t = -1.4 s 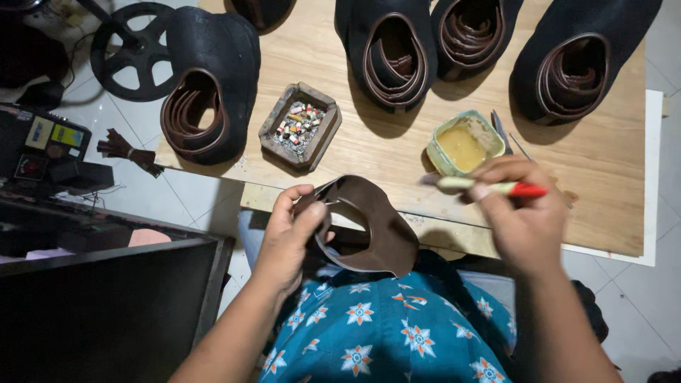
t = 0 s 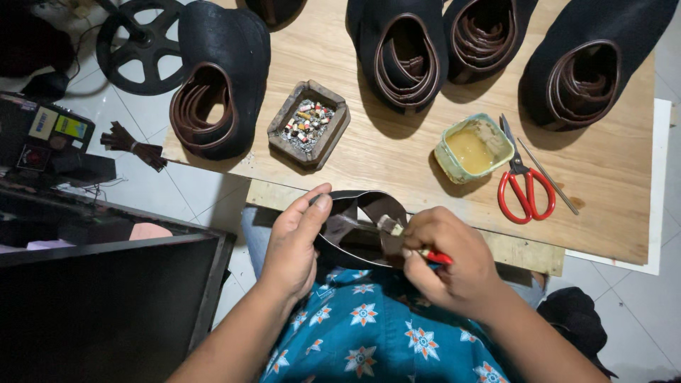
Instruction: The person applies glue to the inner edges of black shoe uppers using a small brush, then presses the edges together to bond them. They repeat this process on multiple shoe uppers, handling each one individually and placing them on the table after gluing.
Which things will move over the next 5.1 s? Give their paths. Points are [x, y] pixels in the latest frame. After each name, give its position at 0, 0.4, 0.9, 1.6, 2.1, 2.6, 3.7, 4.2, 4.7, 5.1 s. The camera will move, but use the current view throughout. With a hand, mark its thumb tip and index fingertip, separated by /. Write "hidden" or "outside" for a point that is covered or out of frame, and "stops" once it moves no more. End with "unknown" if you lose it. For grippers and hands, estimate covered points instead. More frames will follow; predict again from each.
black shoe upper with brown lining: [360, 229] [366, 232] [368, 225] [381, 226] [386, 226] [392, 222] [349, 212] [355, 199] [359, 208] [362, 225]
small glue brush with red-tipped handle: [410, 239] [397, 245] [410, 237] [450, 253] [458, 266] [405, 270] [506, 148] [522, 174] [354, 208] [357, 223]
left hand: [324, 202]/[335, 188] [339, 202]/[349, 189] [347, 211]/[356, 182] [353, 235]/[362, 182] [354, 246]/[367, 179] [363, 254]/[380, 186] [285, 192]/[301, 171] [284, 200]/[296, 181] [297, 213]/[313, 179] [296, 215]/[316, 177]
right hand: [402, 256]/[407, 242] [393, 256]/[395, 241] [401, 246]/[410, 234] [433, 259]/[444, 250] [444, 277]/[452, 266] [404, 287]/[401, 274] [499, 146]/[503, 142] [529, 163]/[528, 158] [360, 210]/[355, 201] [369, 225]/[360, 218]

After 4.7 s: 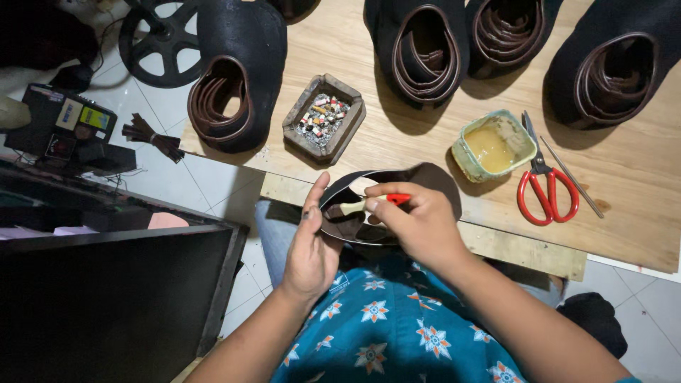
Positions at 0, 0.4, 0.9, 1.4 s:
black shoe upper with brown lining: [372, 205] [375, 222] [374, 235] [385, 222]
small glue brush with red-tipped handle: [367, 204] [370, 220] [390, 238] [510, 149]
right hand: [374, 207]/[368, 198] [382, 223]/[373, 215] [420, 227]/[408, 222] [517, 144]/[523, 138]

